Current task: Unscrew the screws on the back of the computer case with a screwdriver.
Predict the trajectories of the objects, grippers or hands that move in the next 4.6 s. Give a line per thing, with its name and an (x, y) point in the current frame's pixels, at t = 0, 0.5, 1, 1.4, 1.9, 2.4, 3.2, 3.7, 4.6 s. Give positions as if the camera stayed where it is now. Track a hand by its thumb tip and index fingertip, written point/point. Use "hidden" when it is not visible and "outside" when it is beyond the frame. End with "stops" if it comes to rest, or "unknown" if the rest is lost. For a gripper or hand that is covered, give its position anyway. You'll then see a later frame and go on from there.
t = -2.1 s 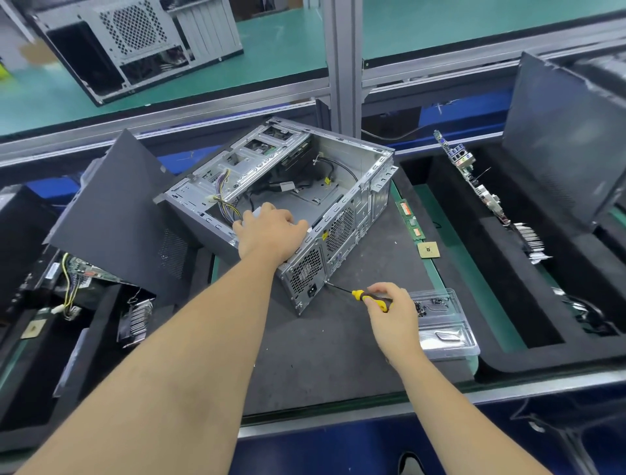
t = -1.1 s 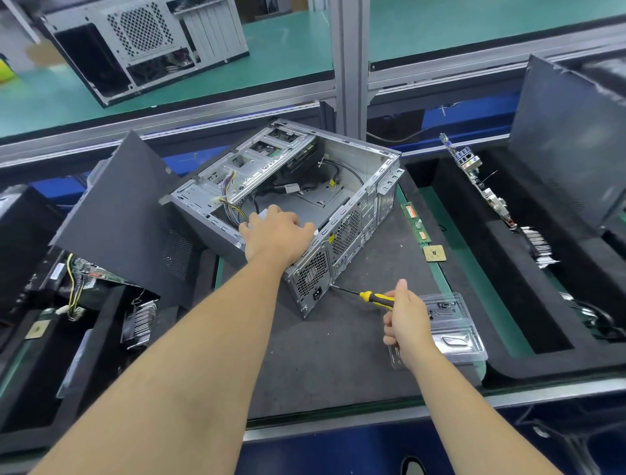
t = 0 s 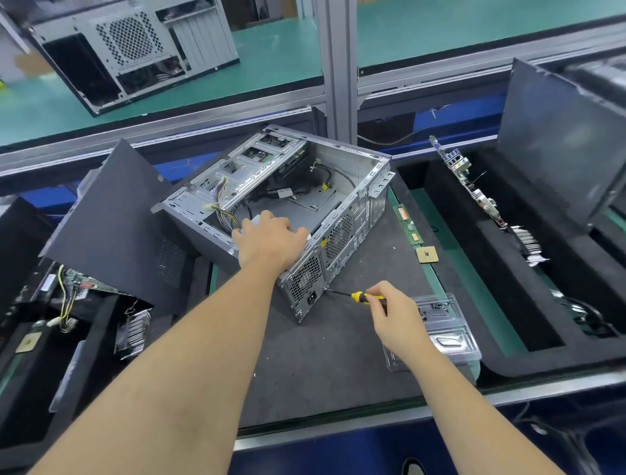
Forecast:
right hand: (371, 298)/(367, 300) (379, 302)/(373, 308) (387, 290)/(374, 303) (376, 302)/(373, 293) (381, 300)/(372, 296) (383, 292)/(376, 304) (380, 297)/(372, 297) (380, 291)/(376, 308) (374, 296)/(371, 293)

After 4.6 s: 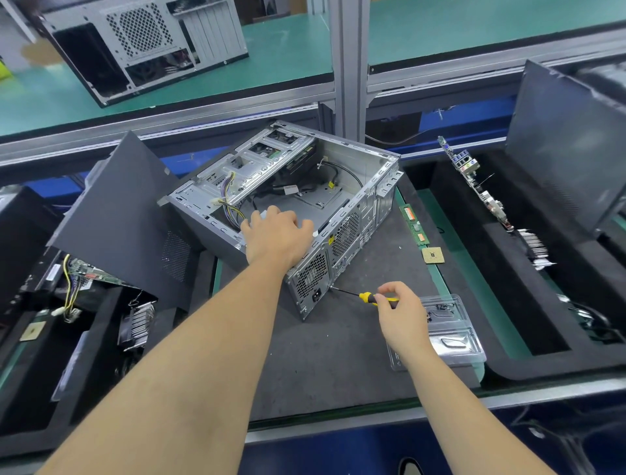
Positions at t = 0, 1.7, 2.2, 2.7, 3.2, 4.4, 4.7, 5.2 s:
left hand: (301, 222)/(296, 234) (335, 295)/(343, 296) (334, 295)/(345, 291) (338, 285)/(345, 287) stops
right hand: (379, 295)/(377, 292) (382, 285)/(381, 297) (381, 281)/(381, 297) (379, 287)/(379, 297) (380, 289)/(380, 302) (384, 291)/(383, 300) (373, 292)/(377, 290) (370, 297)/(375, 286)

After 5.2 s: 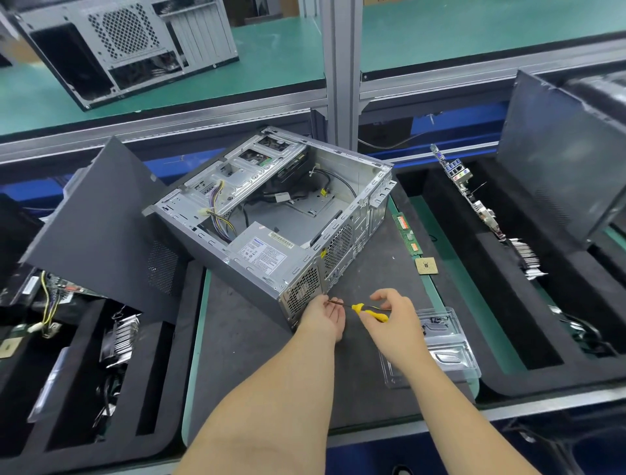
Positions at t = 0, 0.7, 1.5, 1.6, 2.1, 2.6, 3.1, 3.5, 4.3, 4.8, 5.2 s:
yellow and black screwdriver: (361, 309) (362, 310) (364, 308) (367, 309) (416, 300) (424, 310) (367, 311) (373, 291) (364, 299) (365, 296) (367, 292)
left hand: (330, 298)/(337, 298) (330, 297)/(338, 299) (330, 297)/(336, 299) (330, 297)/(337, 296) (361, 309)/(366, 309) (402, 300)/(402, 297) (322, 257)/(321, 227) (337, 229)/(333, 212) (306, 228)/(304, 239) stops
right hand: (364, 311)/(369, 299) (376, 299)/(375, 314) (373, 314)/(370, 306) (377, 316)/(374, 309) (428, 303)/(426, 298) (440, 307)/(437, 308) (379, 315)/(374, 317) (378, 299)/(371, 296) (363, 296)/(366, 306) (363, 297)/(368, 306) (370, 298)/(378, 309)

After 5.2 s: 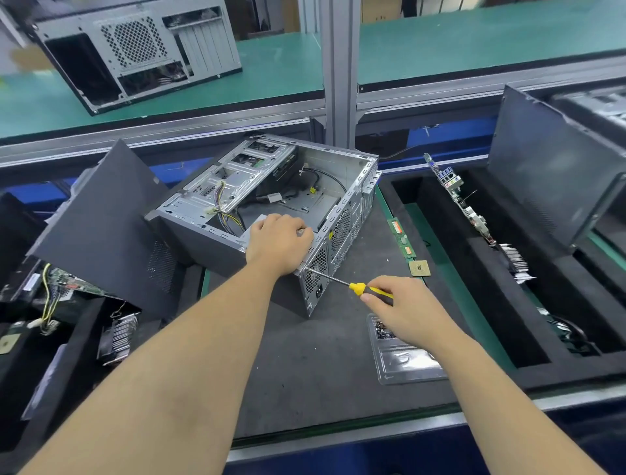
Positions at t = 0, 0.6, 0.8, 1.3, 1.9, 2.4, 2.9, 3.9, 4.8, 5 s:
yellow and black screwdriver: (361, 289) (359, 292) (359, 291) (359, 290) (359, 282) (359, 289) (361, 283) (362, 280) (363, 276) (361, 284)
right hand: (364, 295)/(371, 306) (363, 286)/(358, 302) (374, 288)/(377, 296) (379, 275)/(375, 293) (374, 265)/(374, 274) (373, 284)/(378, 277) (393, 275)/(384, 291) (384, 284)/(382, 272) (379, 275)/(378, 264) (393, 264)/(382, 290)

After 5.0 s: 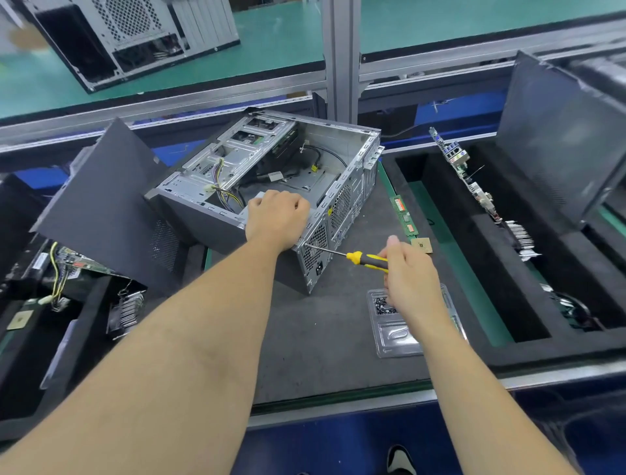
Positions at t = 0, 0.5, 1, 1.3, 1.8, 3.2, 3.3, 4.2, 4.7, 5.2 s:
left hand: (294, 201)/(294, 221) (292, 200)/(295, 219) (293, 201)/(295, 219) (292, 200)/(294, 219) (292, 201)/(294, 221) (317, 252)/(325, 248) (318, 256)/(324, 247) (321, 248)/(324, 240) stops
right hand: (392, 239)/(380, 265) (373, 248)/(374, 248) (373, 265)/(375, 249) (384, 254)/(377, 273) (385, 247)/(376, 265) (389, 251)/(375, 267) (387, 255)/(373, 264) (372, 271)/(377, 260) (369, 270)/(376, 257) (365, 270)/(371, 258)

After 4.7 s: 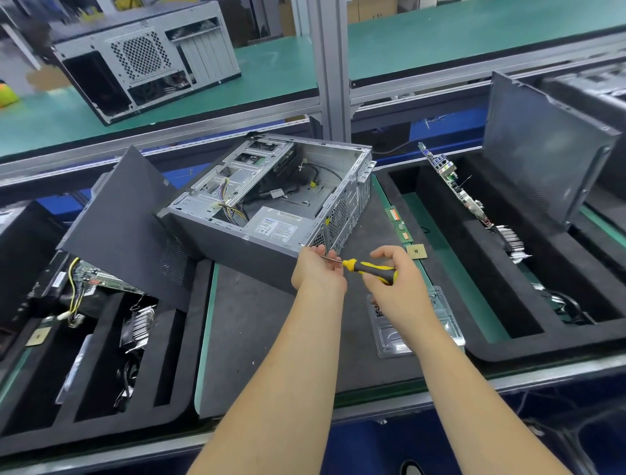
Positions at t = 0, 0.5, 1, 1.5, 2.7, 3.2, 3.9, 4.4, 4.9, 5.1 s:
yellow and black screwdriver: (354, 265) (353, 266) (353, 269) (353, 267) (356, 265) (354, 272) (401, 261) (417, 271) (371, 289) (356, 297)
left hand: (320, 255)/(324, 248) (321, 255)/(325, 250) (320, 253)/(325, 249) (322, 255)/(326, 249) (323, 254)/(326, 248) (322, 254)/(325, 248) (375, 286)/(381, 293) (396, 292)/(388, 274) (311, 193)/(310, 188) (307, 217)/(300, 213)
right hand: (364, 272)/(369, 259) (360, 272)/(365, 261) (362, 273)/(366, 262) (363, 266)/(368, 261) (363, 273)/(368, 260) (364, 270)/(364, 270) (420, 262)/(411, 266) (436, 275)/(428, 277) (374, 289)/(376, 290) (359, 297)/(362, 300)

